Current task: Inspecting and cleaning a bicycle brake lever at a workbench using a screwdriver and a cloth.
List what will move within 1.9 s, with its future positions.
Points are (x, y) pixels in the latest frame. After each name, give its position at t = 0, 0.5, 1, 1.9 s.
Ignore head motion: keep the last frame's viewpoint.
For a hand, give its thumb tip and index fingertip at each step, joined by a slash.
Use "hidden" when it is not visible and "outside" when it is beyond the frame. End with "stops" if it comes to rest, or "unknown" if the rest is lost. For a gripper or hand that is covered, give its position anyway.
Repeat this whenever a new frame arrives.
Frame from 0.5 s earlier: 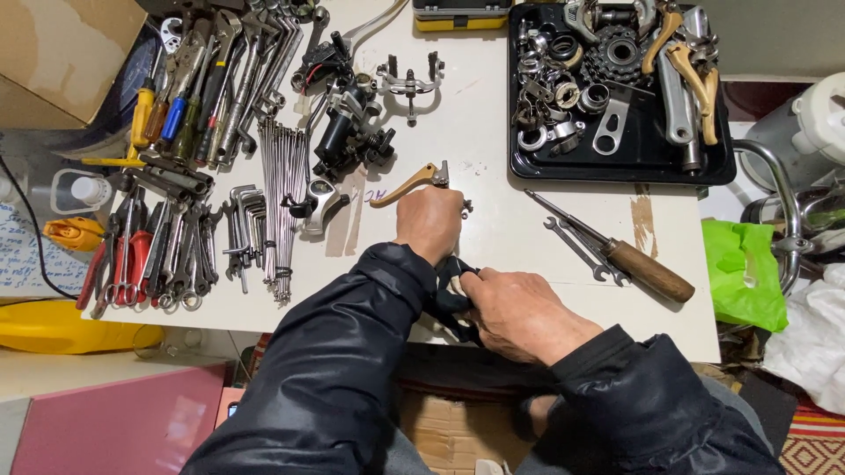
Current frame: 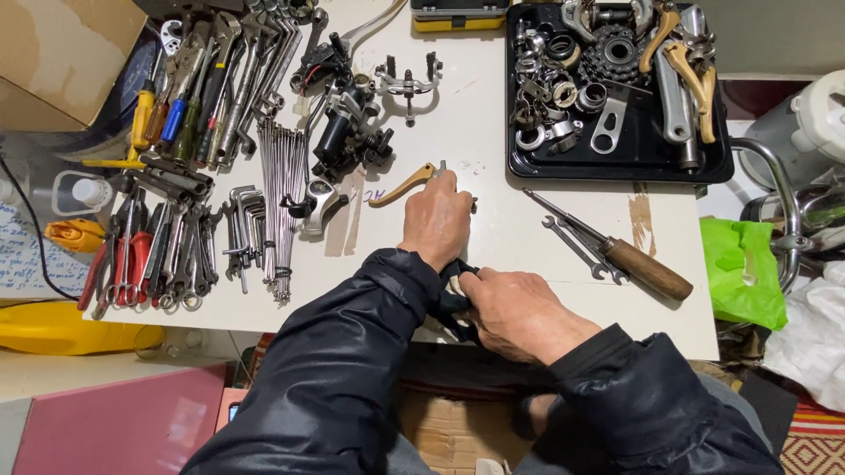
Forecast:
left hand: (456, 205)/(458, 205) (452, 205)/(453, 208) (446, 192)/(447, 194) (468, 219)/(470, 222)

